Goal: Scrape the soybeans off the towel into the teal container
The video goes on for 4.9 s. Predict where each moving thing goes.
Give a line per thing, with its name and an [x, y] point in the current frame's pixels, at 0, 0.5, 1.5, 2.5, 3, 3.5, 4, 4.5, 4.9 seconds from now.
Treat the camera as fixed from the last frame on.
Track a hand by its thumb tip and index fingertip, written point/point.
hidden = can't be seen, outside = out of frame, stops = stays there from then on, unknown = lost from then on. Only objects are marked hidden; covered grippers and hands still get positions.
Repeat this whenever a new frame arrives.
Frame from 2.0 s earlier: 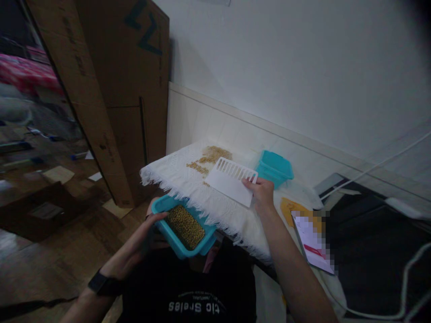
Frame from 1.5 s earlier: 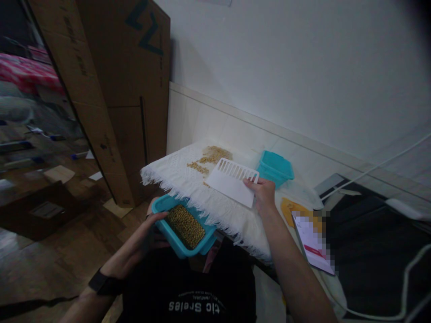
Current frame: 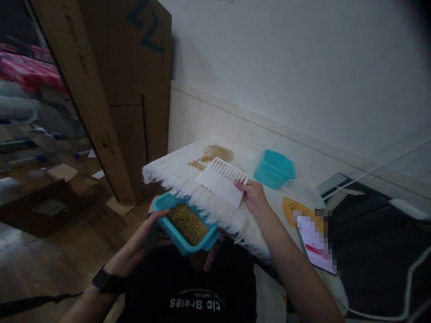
teal container of soybeans: [186, 224] [186, 223] [185, 223] [185, 222] [186, 222] [186, 223] [179, 219] [173, 215] [171, 214]
white slotted plastic scraper: [222, 182] [216, 186] [225, 176] [229, 178] [231, 178] [227, 178] [221, 178] [215, 178] [204, 186]
right hand: [230, 184]/[235, 183] [226, 187]/[228, 186] [230, 177]/[235, 177] [235, 178]/[240, 179] [237, 177]/[242, 179] [233, 179]/[238, 179] [226, 179]/[231, 179] [222, 179]/[226, 178] [212, 187]/[217, 186]

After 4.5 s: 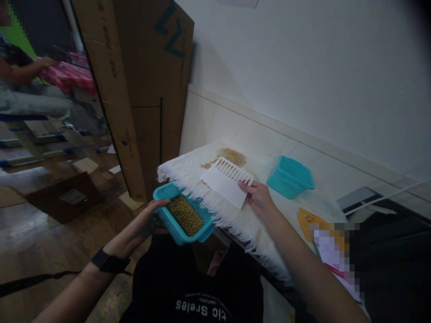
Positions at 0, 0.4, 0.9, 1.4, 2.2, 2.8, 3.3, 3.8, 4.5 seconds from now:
white slotted plastic scraper: [228, 181] [217, 189] [241, 183] [239, 183] [239, 171] [235, 175] [241, 177] [242, 178] [238, 178]
right hand: [235, 184]/[239, 182] [226, 190]/[229, 190] [248, 183]/[253, 183] [246, 183]/[248, 185] [244, 173]/[246, 174] [240, 176]/[243, 178] [250, 178]/[253, 178] [251, 179]/[254, 179] [246, 179]/[250, 180]

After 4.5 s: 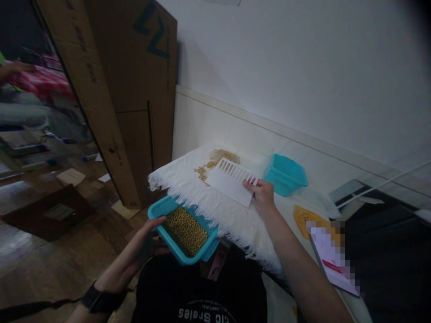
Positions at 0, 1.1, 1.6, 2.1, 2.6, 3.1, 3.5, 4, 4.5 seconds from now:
teal container of soybeans: [184, 231] hidden hidden [178, 226] stops
white slotted plastic scraper: [232, 181] [227, 181] [225, 182] [217, 185] [211, 190] [219, 180] [230, 179] stops
right hand: [241, 182]/[245, 182] [235, 184]/[239, 182] [233, 184]/[236, 183] [227, 186]/[230, 185] [222, 190]/[223, 187] [228, 183]/[230, 182] [236, 181]/[241, 181] stops

